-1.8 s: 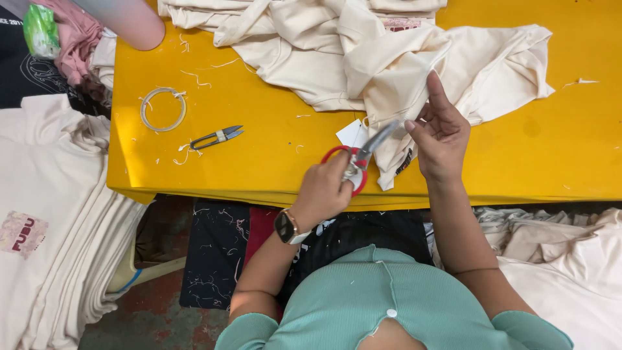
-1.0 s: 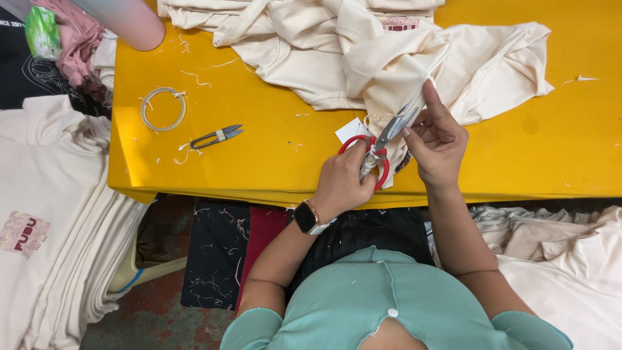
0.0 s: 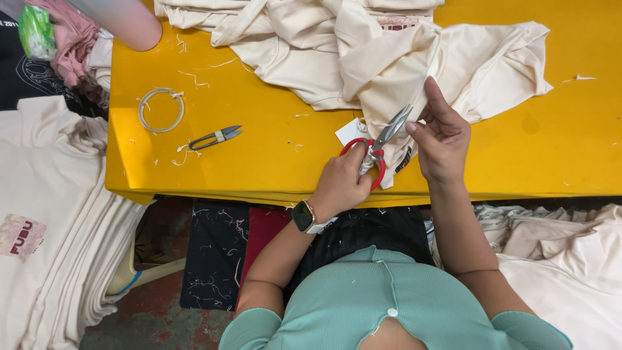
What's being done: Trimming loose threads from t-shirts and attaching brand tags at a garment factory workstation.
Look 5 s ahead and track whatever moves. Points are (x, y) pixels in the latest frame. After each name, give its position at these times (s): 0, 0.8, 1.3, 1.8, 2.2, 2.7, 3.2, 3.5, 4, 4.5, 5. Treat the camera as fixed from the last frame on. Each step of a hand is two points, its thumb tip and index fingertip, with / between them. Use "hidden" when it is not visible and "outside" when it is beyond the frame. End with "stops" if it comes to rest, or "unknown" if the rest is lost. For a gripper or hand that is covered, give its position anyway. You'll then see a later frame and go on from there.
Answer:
cream FUBU t-shirt: (408, 63) (406, 64) (406, 66) (407, 65) (404, 66) (402, 66) (402, 65) (402, 66) (401, 68) (398, 68) (393, 71)
left hand: (365, 175)/(369, 157) (369, 170)/(375, 154) (372, 172)/(371, 157) (368, 175)/(373, 156) (374, 173)/(376, 149) (373, 174)/(374, 151) (368, 172)/(373, 154) (374, 170)/(375, 148) (373, 172)/(376, 150) (373, 171)/(378, 148) (377, 170)/(380, 143)
right hand: (404, 125)/(432, 83) (413, 116)/(422, 99) (401, 125)/(427, 81) (410, 119)/(429, 88) (399, 126)/(425, 84) (401, 121)/(428, 77) (407, 117)/(428, 86) (397, 126)/(424, 84) (392, 132)/(421, 90) (390, 139)/(418, 98) (386, 139)/(407, 108)

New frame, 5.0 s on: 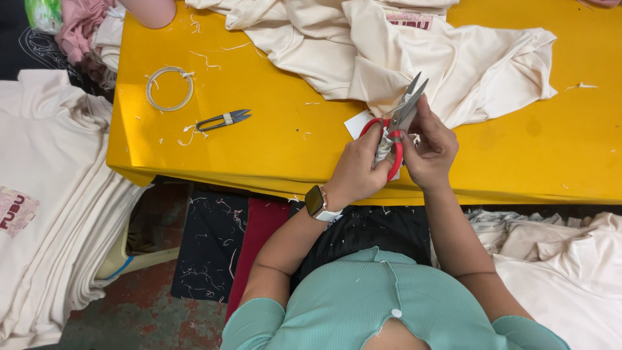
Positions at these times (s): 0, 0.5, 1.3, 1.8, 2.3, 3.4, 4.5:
red-handled scissors: (393, 126) (391, 127) (267, 107) (163, 90) (281, 126) (364, 110) (385, 145)
cream FUBU t-shirt: (410, 62) (409, 63) (416, 68) (409, 106) (421, 39) (424, 53) (424, 59)
left hand: (387, 160)/(392, 134) (384, 161)/(390, 134) (383, 36)/(407, 16) (210, 116)/(213, 77) (299, 109)/(295, 92) (399, 128)/(385, 120) (371, 173)/(375, 143)
right hand: (397, 131)/(422, 99) (401, 127)/(414, 104) (432, 105)/(471, 89) (583, 82)/(583, 78) (431, 23)/(417, 35) (414, 130)/(422, 114) (417, 128)/(448, 97)

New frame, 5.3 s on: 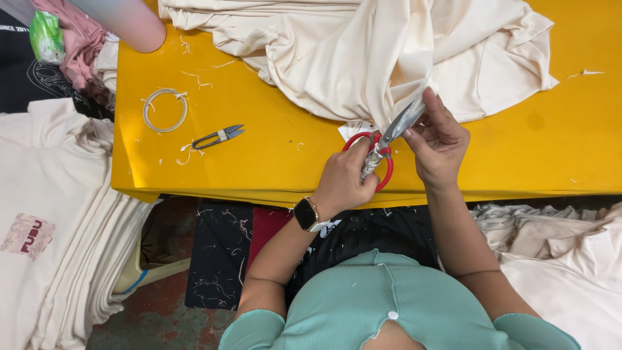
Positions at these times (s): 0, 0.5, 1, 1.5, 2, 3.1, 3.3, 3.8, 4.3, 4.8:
left hand: (371, 174)/(375, 146) (372, 175)/(375, 149) (373, 176)/(378, 151) (374, 174)/(380, 150) (378, 175)/(381, 150) (373, 173)/(379, 148) (369, 176)/(375, 154) (379, 174)/(381, 152) (366, 181)/(371, 161) (374, 179)/(374, 155)
right hand: (403, 129)/(432, 94) (404, 129)/(430, 96) (407, 127)/(433, 96) (406, 130)/(432, 96) (400, 133)/(429, 95) (409, 123)/(421, 102) (400, 126)/(419, 89) (399, 131)/(426, 92) (401, 128)/(411, 98) (397, 134)/(419, 96)

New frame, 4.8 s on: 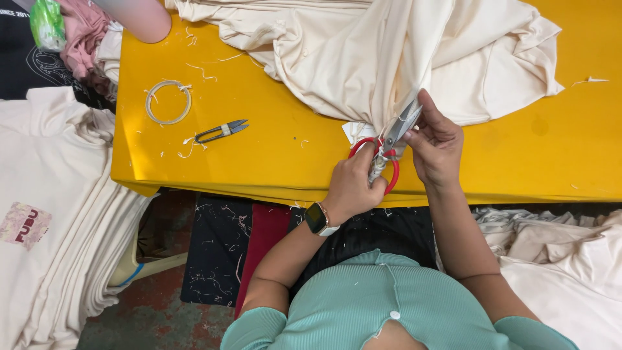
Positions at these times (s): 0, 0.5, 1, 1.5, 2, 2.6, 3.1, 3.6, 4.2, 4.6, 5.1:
red-handled scissors: (387, 145) (384, 146) (384, 145) (384, 144) (383, 145) (377, 149) (312, 126) (363, 146) (379, 140) (378, 146) (382, 139)
left hand: (377, 179)/(379, 154) (374, 179)/(376, 156) (373, 177)/(380, 155) (377, 178)/(378, 156) (373, 177)/(379, 156) (368, 180)/(370, 157) (325, 158)/(321, 126) (353, 177)/(357, 150) (368, 173)/(370, 147) (366, 174)/(373, 153) (373, 171)/(376, 147)
right hand: (402, 134)/(425, 97) (404, 131)/(427, 97) (407, 128)/(427, 98) (401, 129)/(425, 92) (411, 122)/(426, 97) (406, 126)/(431, 84) (414, 124)/(439, 79) (404, 125)/(432, 85) (396, 130)/(423, 89) (409, 122)/(428, 94) (399, 128)/(423, 90)

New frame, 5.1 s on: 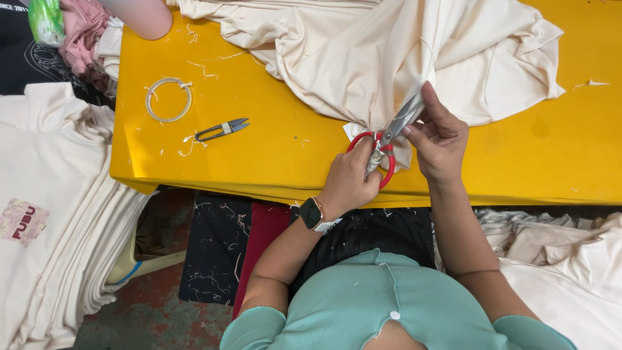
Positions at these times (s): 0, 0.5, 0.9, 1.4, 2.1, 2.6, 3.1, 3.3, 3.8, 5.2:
right hand: (401, 129)/(426, 91) (405, 129)/(428, 95) (400, 132)/(427, 92) (408, 126)/(432, 93) (410, 119)/(424, 94) (399, 129)/(424, 86) (410, 125)/(432, 91) (406, 129)/(432, 89) (414, 123)/(437, 91) (421, 118)/(439, 90)

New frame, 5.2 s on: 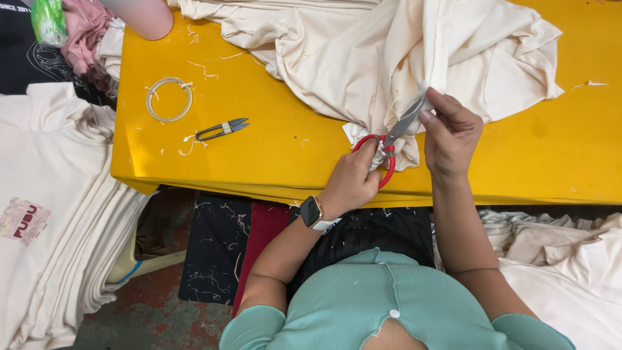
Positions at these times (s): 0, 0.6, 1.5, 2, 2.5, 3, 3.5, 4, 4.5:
right hand: (420, 118)/(438, 91) (413, 126)/(435, 93) (418, 121)/(437, 96) (411, 127)/(438, 91) (414, 128)/(442, 93) (417, 125)/(440, 96) (411, 130)/(441, 92) (415, 129)/(443, 91) (430, 126)/(450, 91)

